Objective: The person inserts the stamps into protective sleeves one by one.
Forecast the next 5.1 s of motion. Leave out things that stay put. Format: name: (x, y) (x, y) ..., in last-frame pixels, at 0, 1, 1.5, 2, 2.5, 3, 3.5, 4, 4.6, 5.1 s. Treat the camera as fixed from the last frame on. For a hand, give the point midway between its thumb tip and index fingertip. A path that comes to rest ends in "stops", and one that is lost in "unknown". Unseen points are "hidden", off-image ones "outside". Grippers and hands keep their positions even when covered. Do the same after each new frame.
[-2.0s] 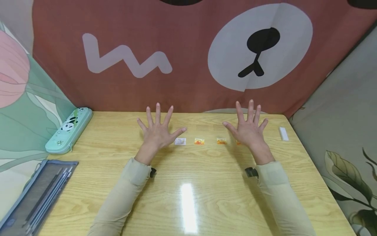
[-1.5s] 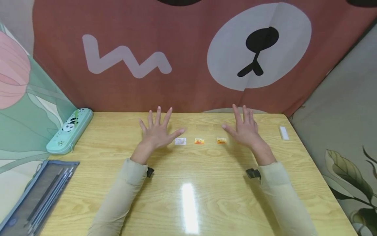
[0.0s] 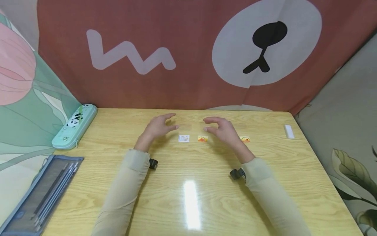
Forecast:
white stamp: (184, 138) (184, 138) (184, 138) (184, 138) (184, 139) (191, 129) (201, 121) (210, 122) (212, 122) (215, 120)
clear plastic sleeve: (184, 127) (184, 127) (184, 127) (184, 127) (185, 128) (183, 121) (183, 119) (186, 119) (190, 118) (196, 120)
left hand: (179, 120) (183, 122) (184, 124) (184, 126) (182, 128) (182, 121) (184, 118) (188, 122) (192, 121) (196, 121)
right hand: (206, 125) (191, 131) (190, 135) (190, 138) (191, 137) (198, 130) (207, 124) (217, 124) (217, 120) (220, 117)

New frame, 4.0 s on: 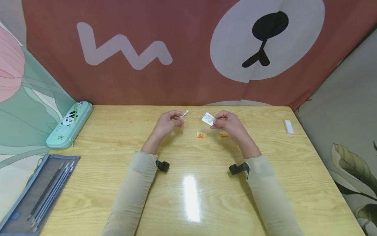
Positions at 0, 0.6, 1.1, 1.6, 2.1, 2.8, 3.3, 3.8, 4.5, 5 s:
clear plastic sleeve: (184, 116) (188, 115) (194, 117) (195, 119) (194, 119) (195, 118) (194, 119) (196, 121) stops
left hand: (186, 119) (190, 118) (194, 118) (195, 119) (195, 119) (197, 119) (196, 118) (198, 119) stops
right hand: (215, 121) (216, 116) (219, 113) (218, 114) (217, 114) (215, 114) (212, 120) stops

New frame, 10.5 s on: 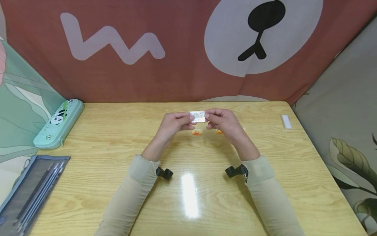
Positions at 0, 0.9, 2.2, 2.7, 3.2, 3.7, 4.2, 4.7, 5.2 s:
white stamp: (198, 117) (197, 118) (182, 113) (172, 117) (167, 120) (164, 123) stops
clear plastic sleeve: (197, 117) (197, 118) (182, 113) (172, 117) (166, 120) (164, 123) stops
left hand: (195, 116) (196, 118) (177, 113) (169, 117) (164, 119) (171, 110) (186, 113) (196, 116) (200, 116)
right hand: (206, 114) (204, 117) (206, 116) (206, 117) (205, 117) (212, 117) (209, 124) (203, 128) (202, 132)

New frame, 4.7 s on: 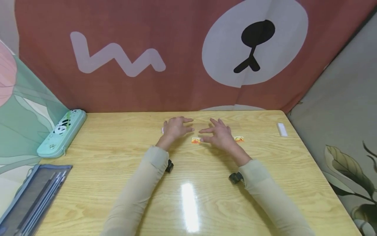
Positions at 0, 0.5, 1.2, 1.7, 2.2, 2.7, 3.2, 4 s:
orange and yellow stamp: (196, 140) (196, 140) (196, 140) (198, 142) (198, 140) (201, 124) (204, 122) (206, 123)
clear plastic sleeve: (197, 128) (197, 128) (197, 128) (198, 129) (194, 125) (189, 122) (186, 122) (187, 127)
left hand: (195, 124) (199, 124) (199, 126) (197, 128) (194, 126) (190, 122) (186, 120) (187, 123)
right hand: (202, 136) (201, 139) (202, 141) (203, 143) (203, 139) (205, 127) (209, 120) (209, 122)

